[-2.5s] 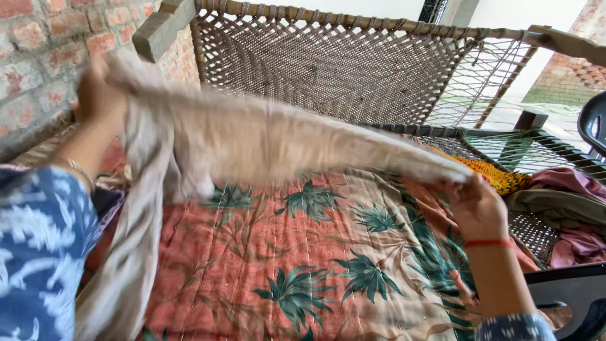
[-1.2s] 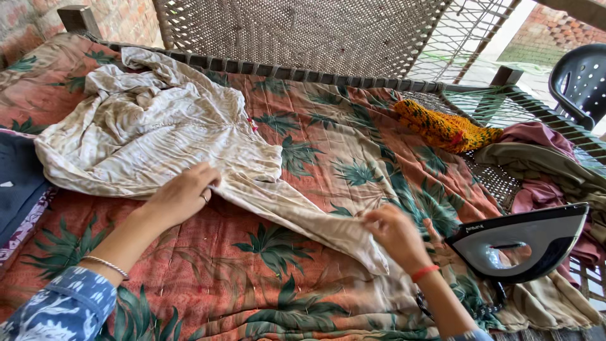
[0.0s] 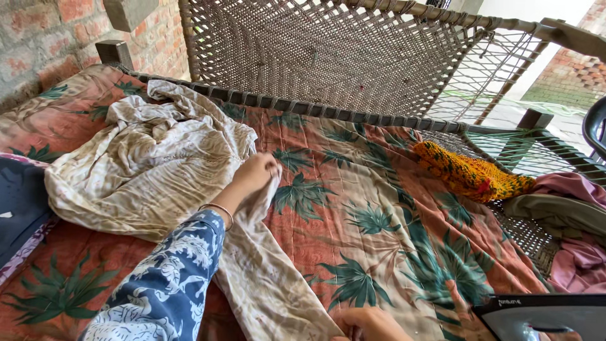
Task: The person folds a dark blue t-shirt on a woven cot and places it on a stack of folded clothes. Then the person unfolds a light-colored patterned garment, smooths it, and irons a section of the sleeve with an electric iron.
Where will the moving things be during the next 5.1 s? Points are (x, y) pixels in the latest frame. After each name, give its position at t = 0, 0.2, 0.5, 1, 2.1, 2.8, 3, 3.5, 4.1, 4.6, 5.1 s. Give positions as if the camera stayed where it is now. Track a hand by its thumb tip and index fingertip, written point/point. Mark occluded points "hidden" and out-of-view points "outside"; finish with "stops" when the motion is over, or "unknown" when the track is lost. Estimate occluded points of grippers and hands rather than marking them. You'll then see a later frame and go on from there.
cream patterned long-sleeved garment: (185, 169) (194, 168) (194, 170) (185, 183) (179, 188) (189, 181) (196, 180) (195, 177) (173, 190) stops
left hand: (276, 168)/(273, 164) (263, 142)/(261, 139) (266, 186)/(267, 168) (244, 242)/(248, 233) (234, 235)/(241, 233) (288, 202)/(280, 192) (284, 195)/(281, 188) (288, 180)/(275, 174) (272, 288)/(257, 233) (275, 302)/(253, 232) (278, 305)/(249, 234)
right hand: (337, 340)/(342, 334) (358, 327)/(361, 323) (383, 316)/(387, 302) outside/(338, 333) outside outside outside outside outside/(281, 289) (245, 262)/(251, 228) (287, 256)/(304, 225)

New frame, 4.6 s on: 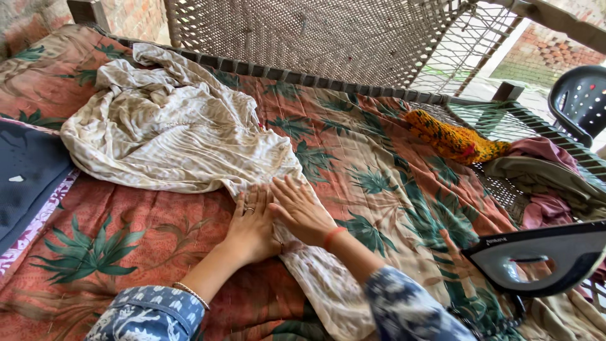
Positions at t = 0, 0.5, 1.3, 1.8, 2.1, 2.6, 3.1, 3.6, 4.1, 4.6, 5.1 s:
black and grey electric iron: (534, 261) (534, 261) (534, 261) (439, 219) (348, 250) (323, 210) (330, 211) (323, 220) (310, 219) (340, 272) (335, 261)
left hand: (299, 245)/(271, 188) (301, 248)/(267, 190) (300, 241)/(267, 185) (300, 239)/(266, 187) (296, 244)/(262, 186) (293, 253)/(262, 189) (293, 256)/(263, 191) (284, 245)/(260, 183) (255, 185)/(250, 174) (259, 197)/(251, 173) (265, 202)/(256, 179)
right hand: (270, 211)/(270, 183) (302, 209)/(315, 182) (535, 263)/(577, 261) (437, 223)/(461, 202) (330, 225)/(360, 217) (304, 186)/(330, 181) (312, 188)/(339, 184) (304, 199)/(330, 188) (289, 200)/(316, 192) (320, 253)/(347, 234) (316, 239)/(336, 213)

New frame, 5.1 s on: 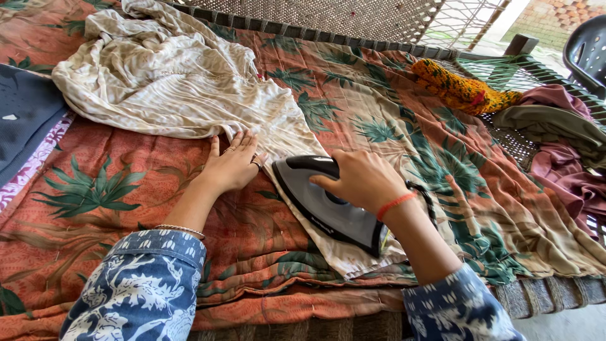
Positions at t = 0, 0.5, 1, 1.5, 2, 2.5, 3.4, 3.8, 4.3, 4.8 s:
black and grey electric iron: (331, 202) (346, 204) (327, 158) (344, 176) (326, 153) (316, 152) (307, 161) (315, 178) (304, 171) (325, 204)
left hand: (262, 154)/(252, 133) (284, 167)/(268, 131) (302, 195)/(275, 149) (303, 198)/(276, 152) (301, 195)/(275, 150) (287, 180)/(264, 141) (287, 198)/(257, 139) (276, 201)/(257, 144) (248, 137)/(247, 133) (254, 147)/(251, 133)
right hand: (312, 181)/(333, 158) (328, 181)/(354, 149) (309, 134)/(336, 128) (328, 151)/(357, 147) (310, 129)/(337, 124) (298, 128)/(325, 123) (289, 139)/(316, 133) (295, 160)/(319, 149) (283, 154)/(308, 141) (305, 186)/(331, 174)

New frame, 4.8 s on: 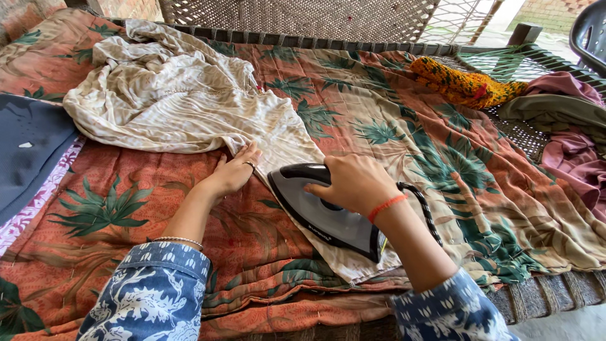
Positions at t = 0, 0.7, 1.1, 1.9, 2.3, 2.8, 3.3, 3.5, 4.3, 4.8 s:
black and grey electric iron: (328, 208) (341, 215) (330, 183) (323, 156) (332, 166) (333, 156) (343, 184) (328, 170) (333, 208) (348, 204)
left hand: (256, 156)/(253, 142) (264, 163)/(255, 142) (287, 187)/(257, 146) (302, 191)/(276, 154) (300, 192)/(275, 154) (298, 191)/(274, 153) (299, 194)/(274, 155) (299, 194)/(273, 152) (269, 161)/(263, 150) (274, 177)/(267, 153)
right hand: (306, 192)/(333, 178) (319, 195)/(349, 180) (312, 163)/(333, 131) (303, 136)/(330, 128) (314, 146)/(339, 137) (314, 136)/(340, 127) (324, 164)/(349, 155) (307, 150)/(330, 135) (310, 192)/(331, 175) (328, 179)/(359, 169)

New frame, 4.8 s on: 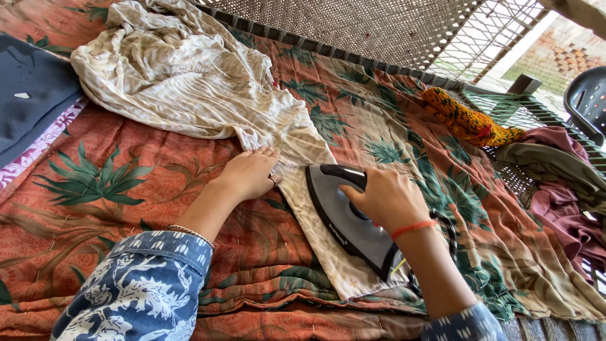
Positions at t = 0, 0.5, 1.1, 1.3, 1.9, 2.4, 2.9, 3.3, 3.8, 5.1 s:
black and grey electric iron: (355, 217) (381, 239) (377, 245) (383, 250) (393, 245) (362, 229) (356, 215) (343, 183) (327, 177) (333, 182)
left hand: (280, 178)/(276, 153) (281, 178)/(277, 153) (299, 198)/(302, 172) (303, 199)/(303, 174) (299, 172)/(294, 174) (307, 132)/(302, 124) (306, 119)/(310, 101) (244, 149)/(259, 140) (250, 146)/(265, 143) (278, 146)/(275, 140)
right hand: (339, 189)/(370, 185) (362, 221)/(390, 217) (367, 240)/(378, 220) (378, 247)/(385, 225) (381, 237)/(395, 219) (353, 213)/(379, 197) (350, 190)/(372, 177) (332, 161)/(340, 143) (314, 162)/(331, 153) (327, 161)/(343, 152)

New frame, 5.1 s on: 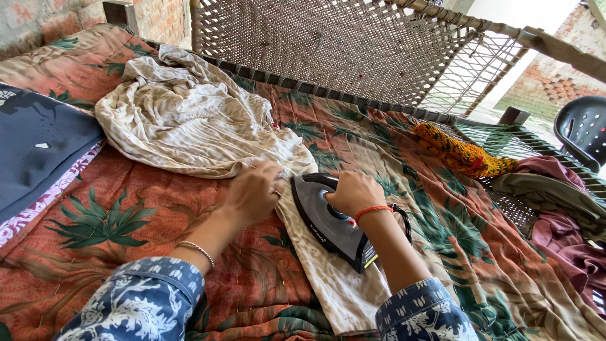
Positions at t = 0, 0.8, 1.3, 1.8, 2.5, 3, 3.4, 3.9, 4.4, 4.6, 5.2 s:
black and grey electric iron: (333, 218) (341, 210) (361, 242) (345, 245) (348, 277) (389, 294) (359, 298) (410, 292) (446, 191) (473, 209) (488, 230)
left hand: (278, 184)/(275, 178) (295, 219)/(279, 183) (289, 221)/(277, 184) (273, 197)/(281, 182) (279, 204)/(280, 183) (281, 208)/(280, 183) (282, 209)/(279, 183) (281, 207)/(280, 182) (283, 209)/(282, 184) (283, 206)/(282, 183) (240, 180)/(254, 171)
right hand: (326, 198)/(342, 188) (335, 188)/(346, 174) (348, 222)/(363, 212) (335, 233)/(342, 218) (344, 271)/(352, 251) (387, 290)/(382, 268) (357, 292)/(366, 272) (404, 279)/(413, 264) (453, 192)/(464, 196) (471, 220)/(481, 217) (449, 268)/(467, 243)

